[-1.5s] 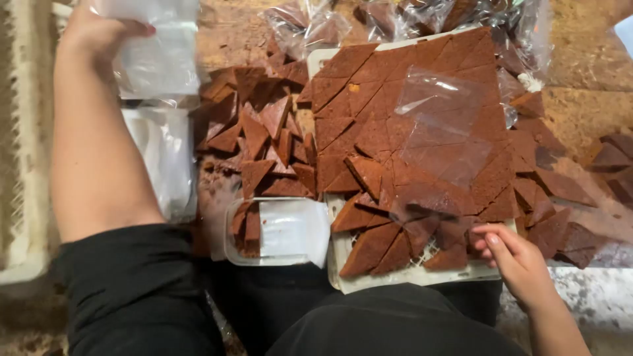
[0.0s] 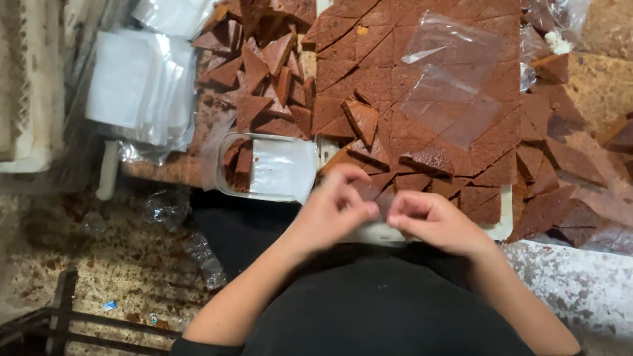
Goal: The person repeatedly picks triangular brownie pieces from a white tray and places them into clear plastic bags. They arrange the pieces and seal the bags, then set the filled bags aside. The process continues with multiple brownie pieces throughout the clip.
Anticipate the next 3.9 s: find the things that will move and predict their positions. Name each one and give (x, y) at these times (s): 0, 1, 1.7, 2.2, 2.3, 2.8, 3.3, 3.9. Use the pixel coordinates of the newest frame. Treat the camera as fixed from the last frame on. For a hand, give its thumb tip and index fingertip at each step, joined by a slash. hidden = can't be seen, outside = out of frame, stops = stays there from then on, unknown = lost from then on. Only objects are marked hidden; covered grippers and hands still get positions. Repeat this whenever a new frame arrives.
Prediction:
clear plastic bag: (384, 203) (335, 201) hidden hidden hidden hidden hidden hidden
triangular brownie piece: (361, 121) (357, 143) hidden hidden hidden hidden hidden hidden
triangular brownie piece: (370, 153) hidden (360, 150) (315, 168) (312, 162) hidden hidden hidden
clear plastic bag: hidden hidden hidden (297, 158) (305, 153) (406, 51) hidden hidden
left hand: (374, 210)/(366, 178) (326, 213)/(338, 179) (301, 174)/(292, 176) (294, 181)/(308, 147) (322, 199)/(338, 171) (304, 194)/(303, 188) (296, 185)/(305, 159) (302, 193)/(307, 183)
right hand: (389, 222)/(390, 224) (382, 150)/(379, 135) (355, 167)/(350, 130) (333, 186)/(304, 173) (342, 178)/(336, 160) (416, 118)/(426, 60) (356, 159)/(358, 134) (362, 181)/(335, 165)

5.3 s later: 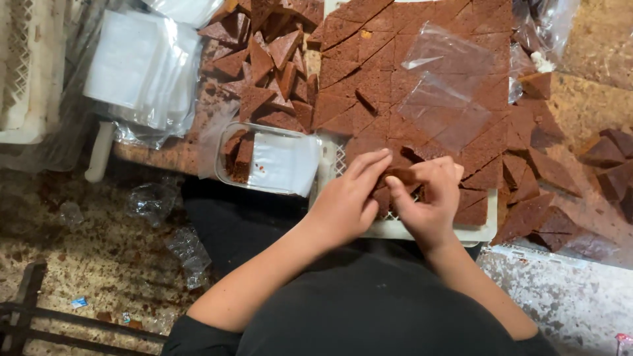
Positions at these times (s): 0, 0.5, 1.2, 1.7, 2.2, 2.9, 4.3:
triangular brownie piece: hidden hidden (368, 166) (397, 190) hidden hidden hidden
clear plastic bag: hidden hidden (295, 180) (401, 190) hidden hidden hidden
triangular brownie piece: (424, 158) (424, 158) hidden hidden (401, 163) hidden hidden
left hand: (368, 200)/(392, 157) (359, 195)/(379, 174) (303, 173)/(306, 164) (321, 189)/(339, 170) (301, 177)/(305, 168) (304, 188)/(312, 177) (336, 188)/(354, 170)
right hand: (385, 180)/(403, 176) (360, 219)/(368, 229) (366, 175)/(376, 143) (421, 186)/(388, 162) (409, 174)/(420, 161) (398, 165)/(386, 157) (373, 220)/(363, 222)

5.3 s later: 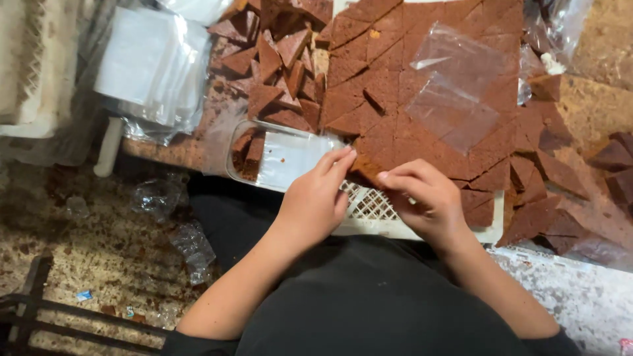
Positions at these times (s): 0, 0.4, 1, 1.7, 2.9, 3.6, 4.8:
triangular brownie piece: (366, 170) (392, 149) hidden hidden hidden hidden hidden
clear plastic bag: (341, 153) (394, 144) hidden hidden hidden hidden hidden
triangular brownie piece: hidden hidden hidden hidden (418, 153) (348, 152) hidden
triangular brownie piece: hidden hidden hidden hidden hidden (409, 165) (450, 178)
left hand: (338, 193)/(354, 153) (320, 174)/(329, 164) (323, 180)/(329, 171) (318, 180)/(316, 178) (310, 172)/(309, 174) (366, 175)/(382, 151) (403, 191)/(430, 178)
right hand: (385, 190)/(378, 183) (428, 161)/(397, 133) (404, 182)/(411, 166) (374, 184)/(367, 170) (403, 185)/(412, 158) (374, 192)/(364, 176) (475, 184)/(447, 150)

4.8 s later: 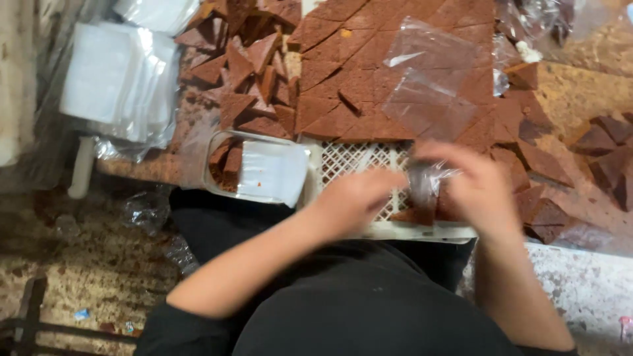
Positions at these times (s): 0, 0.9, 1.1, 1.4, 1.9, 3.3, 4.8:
clear plastic bag: (430, 104) (362, 171) (354, 187) (403, 154) hidden hidden hidden
triangular brownie piece: hidden (448, 201) (449, 199) (425, 179) hidden hidden hidden
triangular brownie piece: hidden hidden hidden hidden hidden (404, 193) (367, 194)
left hand: (382, 195)/(406, 180) (352, 167)/(376, 158) (354, 198)/(373, 180) (406, 186)/(435, 154) (473, 93)/(458, 81) (334, 192)/(363, 158) (312, 191)/(328, 165)
right hand: (452, 183)/(421, 151) (447, 213)/(461, 189) (453, 213)/(452, 196) (430, 201)/(427, 175) (518, 159)/(507, 171) (381, 215)/(363, 201) (382, 215)/(379, 198)

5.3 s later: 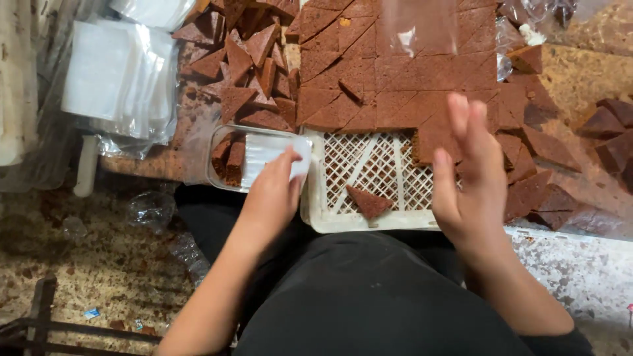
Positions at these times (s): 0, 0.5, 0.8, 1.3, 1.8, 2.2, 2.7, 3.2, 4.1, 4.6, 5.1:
triangular brownie piece: (369, 203) (371, 189) (368, 156) hidden hidden hidden hidden hidden hidden hidden hidden
clear plastic bag: (299, 158) (300, 162) (374, 154) hidden hidden hidden hidden hidden hidden hidden hidden
triangular brownie piece: hidden hidden (434, 142) (425, 152) (393, 136) (356, 165) hidden hidden hidden hidden hidden
clear plastic bag: hidden hidden hidden hidden (308, 163) (336, 153) (389, 13) hidden hidden hidden hidden
triangular brownie piece: hidden hidden hidden hidden (371, 180) (371, 180) (371, 180) (360, 166) hidden hidden hidden
triangular brownie piece: hidden hidden hidden hidden hidden hidden hidden (477, 159) (472, 160) (366, 174) (372, 160)
clear plastic bag: hidden hidden hidden hidden hidden hidden hidden hidden (286, 175) (342, 151) (379, 166)
left hand: (296, 177)/(300, 157) (295, 178)/(310, 151) (375, 218)/(400, 201) (305, 175)/(301, 175) (304, 176)/(319, 158) (333, 184)/(345, 146) (303, 180)/(305, 160) (301, 166)/(307, 157) (283, 176)/(288, 168) (340, 196)/(359, 147) (370, 235)/(402, 214)
right hand: (443, 155)/(473, 103) (377, 211)/(375, 183) (372, 182)/(383, 136) (428, 168)/(417, 144) (405, 150)/(415, 131) (383, 183)/(366, 162) (433, 133)/(468, 87) (382, 186)/(379, 161) (456, 173)/(478, 165) (385, 186)/(377, 169) (397, 188)/(390, 159)

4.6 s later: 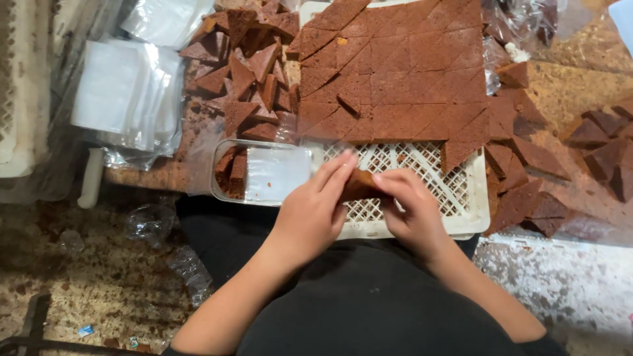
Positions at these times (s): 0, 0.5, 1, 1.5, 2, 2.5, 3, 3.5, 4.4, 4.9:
triangular brownie piece: (362, 184) (367, 171) hidden hidden hidden hidden hidden hidden hidden hidden
clear plastic bag: (338, 163) (374, 177) hidden hidden hidden hidden hidden hidden hidden hidden
triangular brownie piece: hidden hidden (461, 151) (433, 223) (366, 188) hidden hidden hidden hidden hidden
clear plastic bag: hidden hidden hidden (290, 187) (376, 186) hidden hidden hidden hidden hidden
triangular brownie piece: hidden hidden hidden (399, 175) (400, 175) (400, 175) (400, 175) (389, 187) hidden hidden
clear plastic bag: hidden hidden hidden hidden hidden hidden (285, 183) (282, 183) (382, 62) hidden
clear plastic bag: hidden hidden hidden hidden hidden hidden hidden hidden (287, 173) (283, 190)
left hand: (338, 206)/(355, 158) (367, 243)/(397, 222) (293, 182)/(294, 184) (297, 192)/(305, 186) (385, 241)/(411, 219) (271, 185)/(279, 174) (284, 187)/(290, 175) (293, 188)/(288, 183) (294, 191)/(292, 175) (292, 188)/(293, 184)
right hand: (380, 196)/(372, 180) (393, 198)/(385, 170) (452, 153)/(489, 135) (424, 194)/(411, 182) (398, 204)/(403, 190) (477, 175)/(495, 162) (471, 192)/(477, 182) (392, 191)/(404, 177) (438, 157)/(440, 112) (455, 111)/(475, 89)

